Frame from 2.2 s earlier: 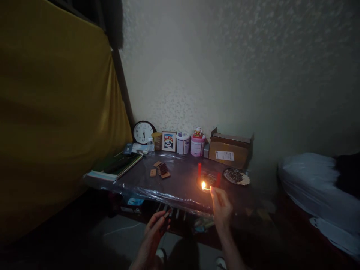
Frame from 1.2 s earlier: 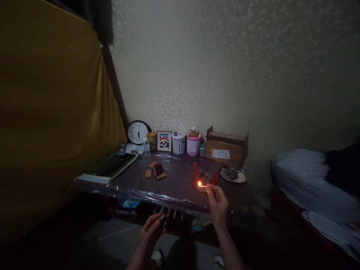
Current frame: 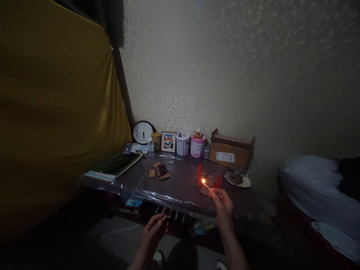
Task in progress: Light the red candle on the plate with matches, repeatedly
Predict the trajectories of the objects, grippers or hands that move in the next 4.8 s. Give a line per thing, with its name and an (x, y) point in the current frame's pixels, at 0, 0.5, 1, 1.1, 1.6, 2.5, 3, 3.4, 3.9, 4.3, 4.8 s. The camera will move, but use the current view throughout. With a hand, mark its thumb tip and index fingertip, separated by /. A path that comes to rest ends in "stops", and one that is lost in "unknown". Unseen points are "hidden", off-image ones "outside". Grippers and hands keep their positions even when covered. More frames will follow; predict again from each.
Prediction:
wooden matchstick: (207, 186) (207, 186) (207, 187) (207, 188) (207, 188) (208, 169) (209, 165) (207, 164) stops
right hand: (211, 191)/(212, 191) (213, 191)/(212, 191) (213, 191)/(212, 192) (212, 191)/(212, 193) (212, 192)/(211, 193) (213, 171)/(212, 173) (213, 166)/(213, 167) (211, 164)/(211, 165) stops

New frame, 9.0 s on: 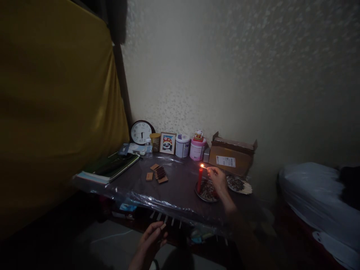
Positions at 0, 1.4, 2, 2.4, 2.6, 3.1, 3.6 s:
wooden matchstick: (205, 168) (205, 168) (205, 168) (213, 165) (216, 170) (244, 175) (242, 186)
right hand: (209, 168)/(207, 169) (208, 168)/(206, 170) (208, 168)/(206, 170) (215, 167)/(212, 169) (223, 169)/(222, 172) (248, 176)/(248, 178) (246, 186)/(245, 189)

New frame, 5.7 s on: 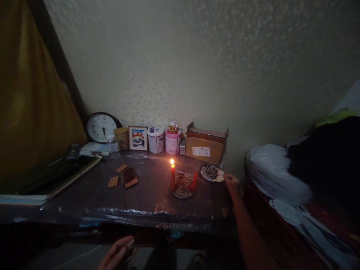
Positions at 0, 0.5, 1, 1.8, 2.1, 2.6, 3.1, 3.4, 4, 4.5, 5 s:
small brown matchbox: hidden hidden (148, 231) (160, 216) (159, 217) (160, 217) (159, 218) (158, 218) (158, 219) stops
right hand: (224, 174)/(223, 177) (228, 172)/(226, 175) (172, 205)/(168, 213) (164, 217)/(163, 213) (162, 218)/(161, 213) (162, 220)/(161, 212) (161, 221)/(160, 213) (162, 221)/(161, 215) (161, 225)/(160, 216) (160, 227)/(158, 218) (161, 227)/(158, 219)

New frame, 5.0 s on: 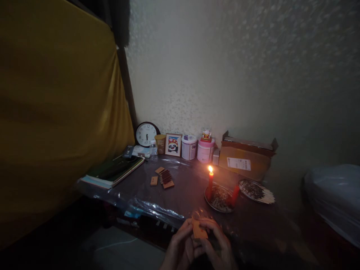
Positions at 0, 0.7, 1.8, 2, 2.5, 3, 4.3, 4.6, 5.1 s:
right hand: (202, 237)/(199, 227) (203, 241)/(200, 228) (203, 244)/(199, 227) stops

